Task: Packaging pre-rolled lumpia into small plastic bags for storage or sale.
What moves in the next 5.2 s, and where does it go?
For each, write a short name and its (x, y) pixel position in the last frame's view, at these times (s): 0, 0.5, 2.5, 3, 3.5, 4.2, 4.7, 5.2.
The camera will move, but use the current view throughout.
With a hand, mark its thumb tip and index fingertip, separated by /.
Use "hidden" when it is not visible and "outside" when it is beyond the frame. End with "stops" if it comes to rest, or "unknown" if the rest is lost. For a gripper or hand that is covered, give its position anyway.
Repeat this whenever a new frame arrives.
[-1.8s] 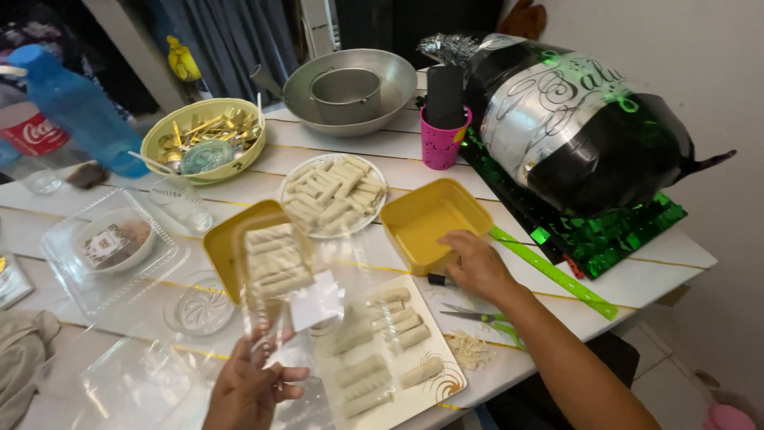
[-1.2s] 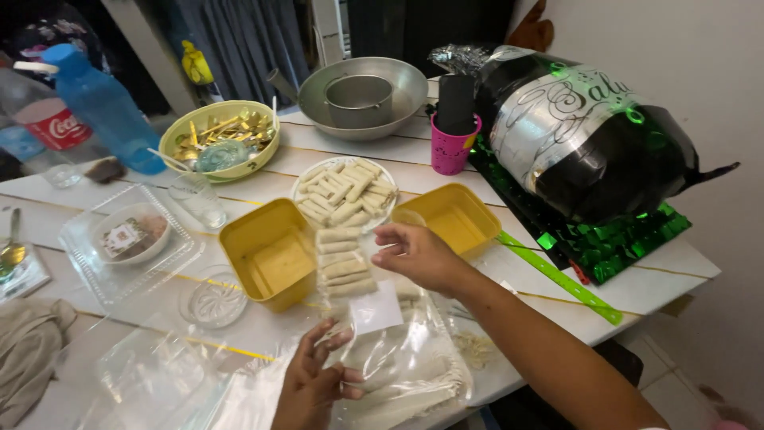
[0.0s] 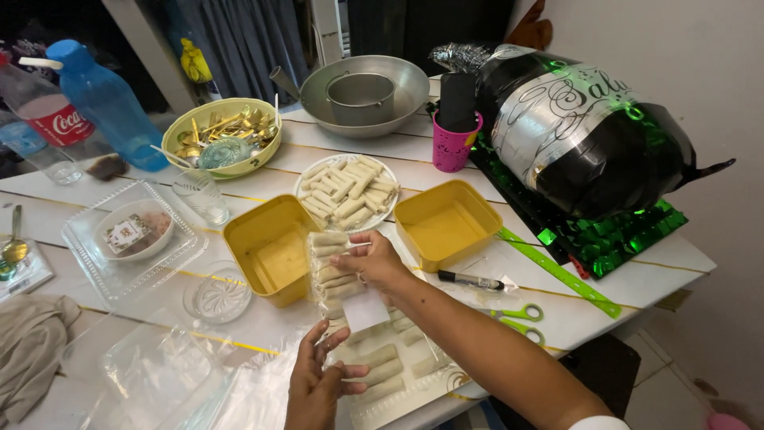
clear plastic clamshell container: (372, 328) (374, 334) hidden hidden (168, 360) (161, 331) (239, 264) (274, 263)
small plastic bag of lumpia: (335, 270) (338, 279) (426, 234) (424, 238) stops
yellow plastic tub: (275, 247) (275, 247) (275, 247) (275, 247) (275, 247) (283, 219) (277, 258) (329, 211)
right hand: (331, 258)/(349, 241) (329, 259)/(343, 262) (417, 207)/(426, 215) (432, 227)/(430, 228) (341, 284)/(324, 255) (330, 240)/(341, 247) (328, 283)/(334, 279) (379, 244)/(385, 239)

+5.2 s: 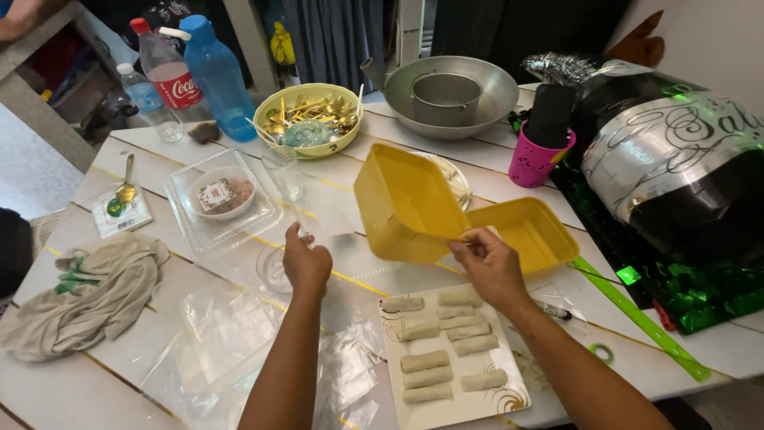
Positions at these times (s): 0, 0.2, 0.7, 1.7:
clear plastic clamshell container: (340, 245) (340, 240) (329, 217) (326, 220)
yellow plastic tub: (409, 204) (408, 200) (363, 220) (358, 205)
left hand: (315, 253)/(297, 226) (315, 245)/(298, 218) (303, 223)/(288, 198) (300, 232)/(278, 212)
right hand: (453, 245)/(459, 242) (452, 242)/(457, 238) (400, 254)/(405, 250) (389, 247)/(392, 218)

